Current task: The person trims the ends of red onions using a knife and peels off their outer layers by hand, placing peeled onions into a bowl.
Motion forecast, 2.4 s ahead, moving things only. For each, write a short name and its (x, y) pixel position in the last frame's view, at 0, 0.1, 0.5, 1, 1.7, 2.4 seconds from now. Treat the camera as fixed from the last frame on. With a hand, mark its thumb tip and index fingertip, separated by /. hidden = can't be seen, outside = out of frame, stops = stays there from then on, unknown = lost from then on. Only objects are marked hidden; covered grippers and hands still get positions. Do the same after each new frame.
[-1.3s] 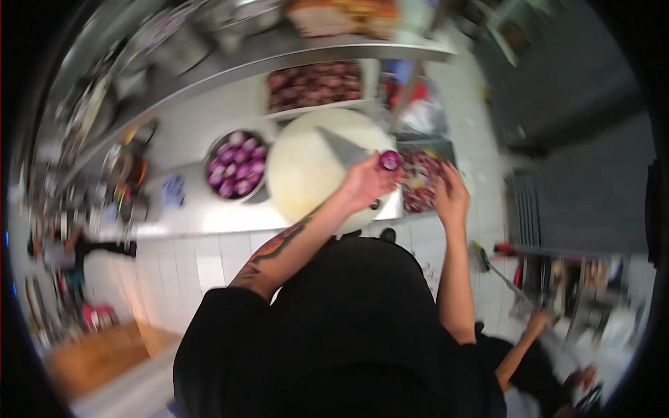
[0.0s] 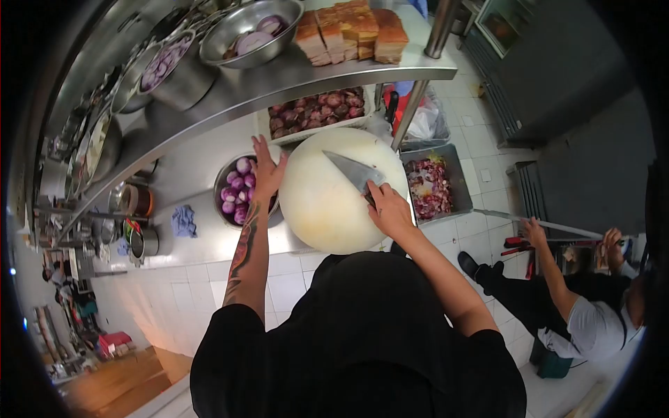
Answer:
kitchen knife: (359, 173) (367, 176) (388, 181) (391, 177) (389, 178) (425, 186)
unpeeled red onion: hidden hidden hidden hidden (322, 114) (400, 193)
left hand: (285, 150)/(260, 134) (282, 137)/(254, 122) (328, 117)/(324, 118) (330, 92)/(326, 91) (308, 108)/(320, 104) (416, 191)/(410, 183)
right hand: (371, 205)/(371, 179) (378, 204)/(381, 182) (392, 204)/(396, 194) (394, 204)/(398, 194) (395, 202)/(397, 193) (436, 210)/(439, 197)

